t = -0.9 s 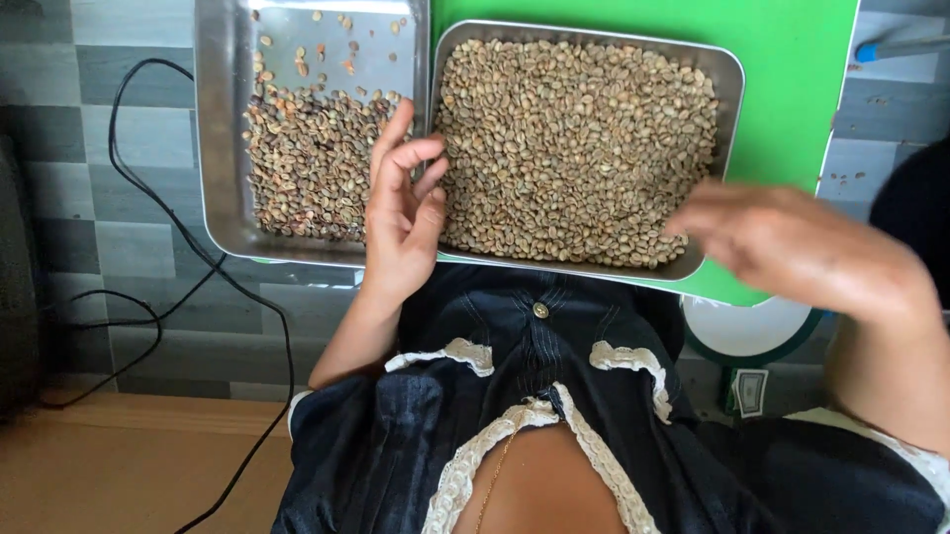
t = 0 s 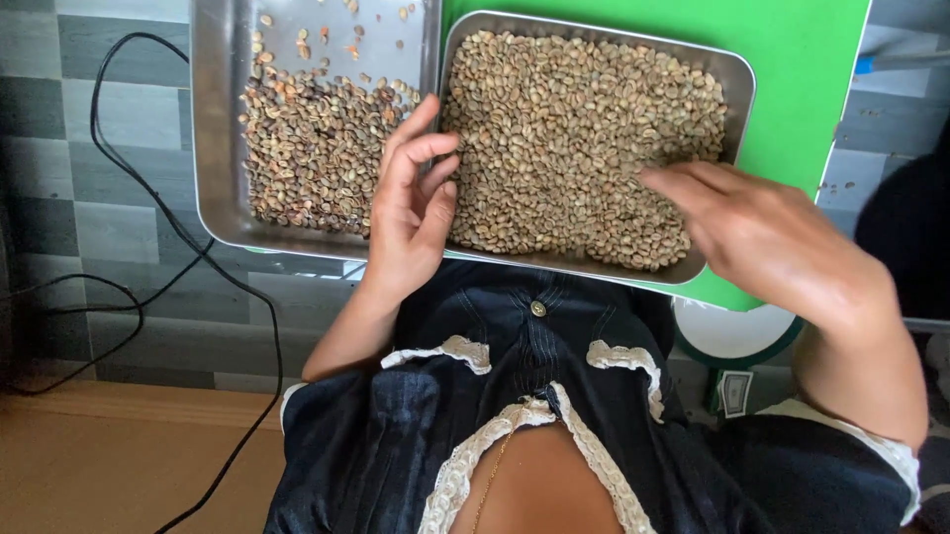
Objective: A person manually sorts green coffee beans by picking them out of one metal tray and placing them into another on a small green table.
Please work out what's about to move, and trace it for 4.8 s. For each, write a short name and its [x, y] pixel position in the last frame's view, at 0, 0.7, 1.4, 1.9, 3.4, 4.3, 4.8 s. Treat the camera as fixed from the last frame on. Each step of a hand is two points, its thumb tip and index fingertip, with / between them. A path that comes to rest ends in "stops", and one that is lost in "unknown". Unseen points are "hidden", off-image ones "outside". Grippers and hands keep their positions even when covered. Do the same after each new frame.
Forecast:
left hand: [449, 189]/[457, 144] [452, 186]/[458, 147] [443, 186]/[455, 147] [445, 185]/[458, 145] [447, 196]/[456, 144] [507, 169]/[513, 187] [538, 181]/[535, 185]
right hand: [706, 204]/[647, 169] [604, 200]/[603, 190] [644, 231]/[590, 225] [603, 208]/[523, 157] [659, 177]/[609, 143] [735, 203]/[727, 192] [721, 204]/[718, 198]

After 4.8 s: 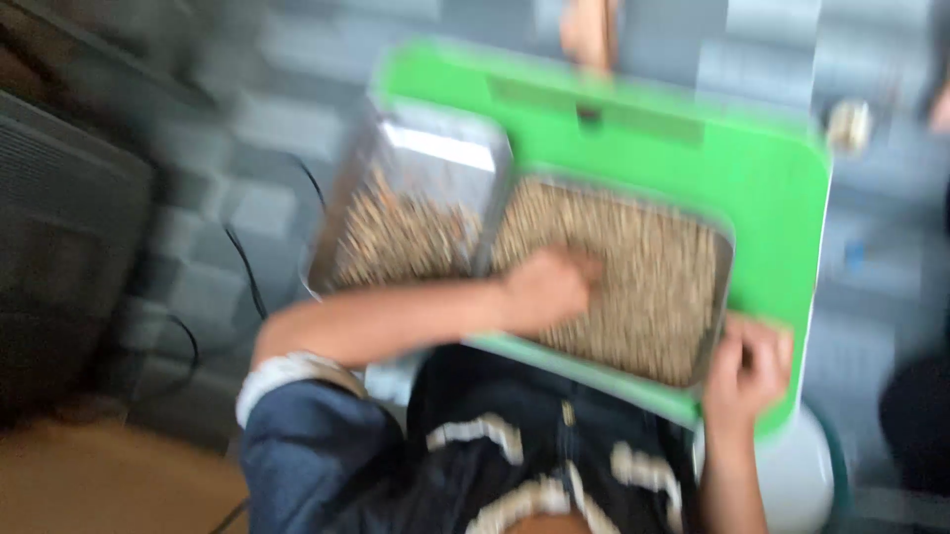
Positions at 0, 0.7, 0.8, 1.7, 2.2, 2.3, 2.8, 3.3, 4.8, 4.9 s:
left hand: [573, 292]/[571, 295] [509, 278]/[511, 292] [477, 257]/[471, 245] [544, 343]/[560, 340] [542, 333]/[553, 326] [541, 334]/[553, 328] [539, 341]/[549, 334] [500, 282]/[523, 281] [533, 327]/[539, 321] [535, 328]/[540, 322]
right hand: [732, 335]/[729, 329] [715, 316]/[713, 305] [719, 316]/[716, 305] [604, 348]/[574, 290] [717, 300]/[705, 291] [681, 270]/[679, 278] [662, 280]/[660, 277] [535, 303]/[522, 290] [717, 270]/[706, 270] [704, 251]/[693, 245]

